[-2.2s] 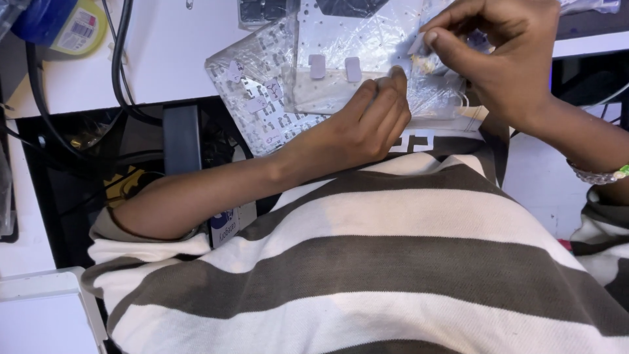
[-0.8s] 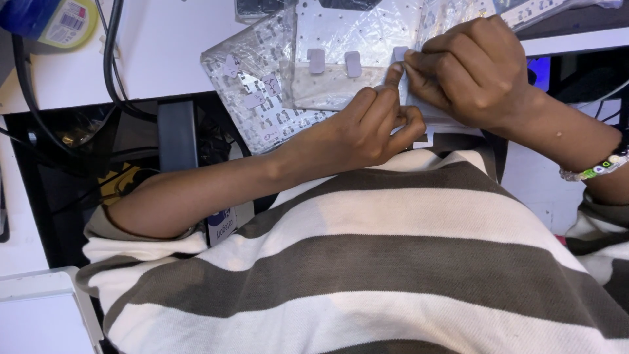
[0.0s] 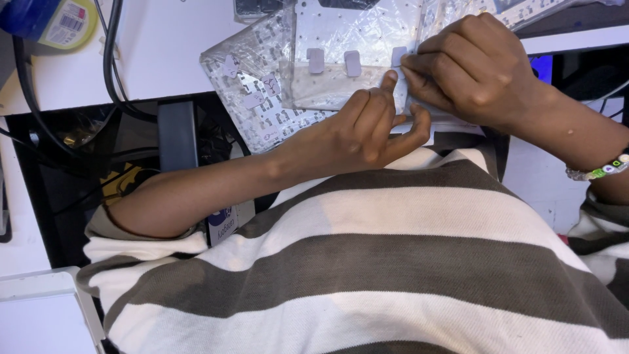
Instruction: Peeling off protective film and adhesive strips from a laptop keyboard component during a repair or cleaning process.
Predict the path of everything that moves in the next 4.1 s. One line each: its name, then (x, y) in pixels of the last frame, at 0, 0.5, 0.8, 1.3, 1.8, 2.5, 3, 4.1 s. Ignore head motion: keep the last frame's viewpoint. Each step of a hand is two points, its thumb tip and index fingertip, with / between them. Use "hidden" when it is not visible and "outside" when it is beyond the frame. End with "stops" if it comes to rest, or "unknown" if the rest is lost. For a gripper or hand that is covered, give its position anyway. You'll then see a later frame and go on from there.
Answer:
left hand: (384, 74)/(407, 109) (382, 74)/(398, 114) (384, 73)/(394, 116) (396, 100)/(399, 114) (385, 83)/(396, 112) (393, 91)/(392, 109) (404, 99)/(398, 102) (411, 93)/(410, 100)
right hand: (401, 61)/(423, 62) (399, 68)/(426, 66) (402, 67)/(413, 60) (418, 74)/(408, 63) (432, 54)/(399, 55) (451, 48)/(397, 55) (447, 51)/(399, 56) (471, 48)/(402, 54)

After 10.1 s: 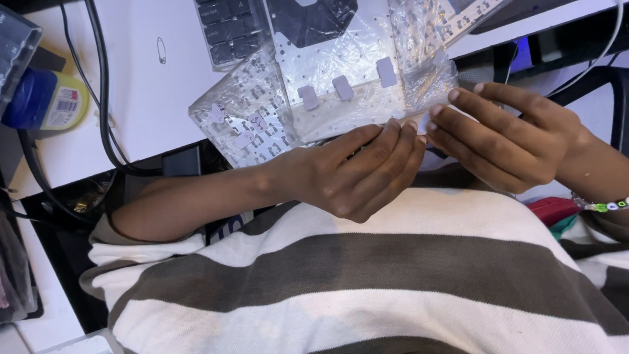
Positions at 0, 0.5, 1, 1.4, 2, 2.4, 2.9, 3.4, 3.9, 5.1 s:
small grey rectangular adhesive pad: hidden hidden hidden (415, 122) (410, 117) (424, 92) (416, 75) (380, 84) (322, 78) (326, 77)
left hand: (416, 150)/(423, 143) (414, 147)/(416, 138) (413, 147)/(411, 132) (407, 141)/(404, 130) (406, 139)/(404, 127) (367, 118)/(352, 46) (354, 113)/(339, 68) (336, 114)/(315, 76) (313, 107)/(297, 79) (313, 105)/(288, 81)
right hand: (444, 133)/(431, 126) (436, 133)/(432, 128) (436, 134)/(425, 130) (436, 128)/(424, 133) (432, 125)/(420, 119) (440, 102)/(440, 95) (431, 79)/(439, 81) (404, 85)/(394, 80) (342, 73)/(336, 73) (349, 72)/(337, 72)

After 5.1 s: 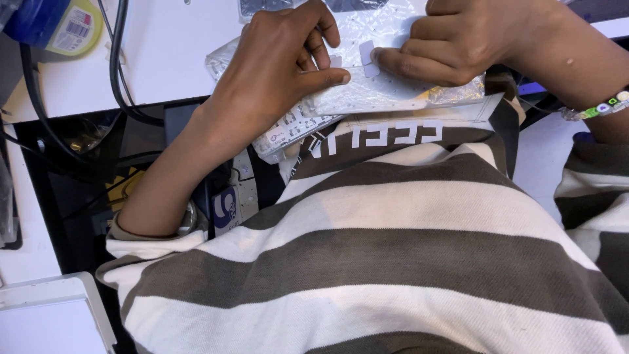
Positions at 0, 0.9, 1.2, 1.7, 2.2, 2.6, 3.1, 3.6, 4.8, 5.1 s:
small grey rectangular adhesive pad: (368, 53) (368, 58) (369, 60) (370, 64) (371, 66) (371, 66) (371, 66) (371, 66) hidden hidden
left hand: (350, 80)/(332, 48) (351, 83)/(333, 49) (351, 84)/(332, 48) (352, 83)/(333, 47) (355, 84)/(337, 46) (349, 67)/(341, 45) (351, 73)/(343, 48) (346, 76)/(341, 48) (336, 83)/(323, 40) (334, 82)/(324, 41)
right hand: (394, 53)/(381, 51) (395, 56)/(381, 57) (395, 54)/(377, 56) (382, 76)/(372, 53) (384, 78)/(367, 50) (386, 78)/(368, 51) (386, 76)/(366, 50) (386, 76)/(368, 51) (367, 94)/(349, 74) (366, 95)/(346, 74)

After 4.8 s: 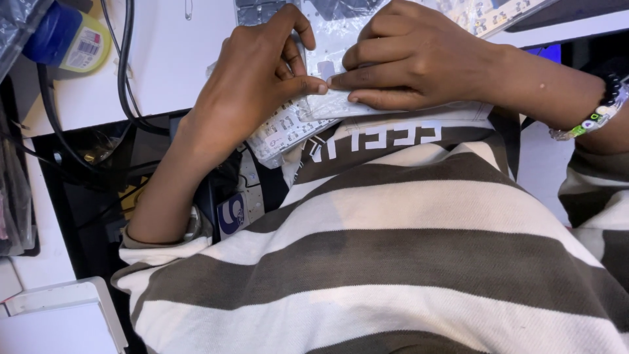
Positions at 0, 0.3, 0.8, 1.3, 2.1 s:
left hand: (325, 90)/(309, 50) (323, 89)/(310, 52) (312, 88)/(310, 62) (364, 129)/(348, 95) (352, 117)/(356, 87)
right hand: (355, 100)/(337, 81) (354, 100)/(334, 81) (355, 98)/(336, 83) (357, 87)/(334, 78) (360, 80)/(332, 69)

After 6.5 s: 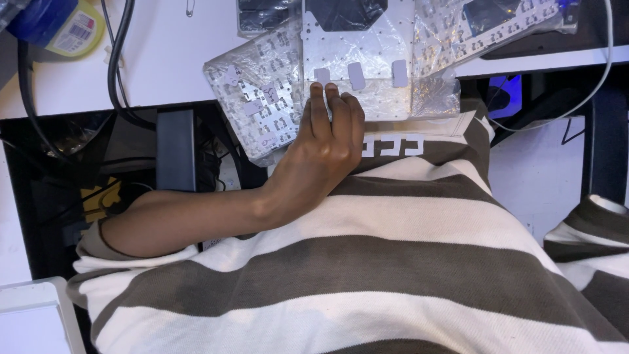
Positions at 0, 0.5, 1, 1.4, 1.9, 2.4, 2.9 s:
left hand: (327, 103)/(337, 95) (334, 115)/(342, 98) (323, 127)/(348, 110) (312, 162)/(364, 125) (313, 160)/(353, 125) (315, 156)/(344, 126) (314, 161)/(352, 125)

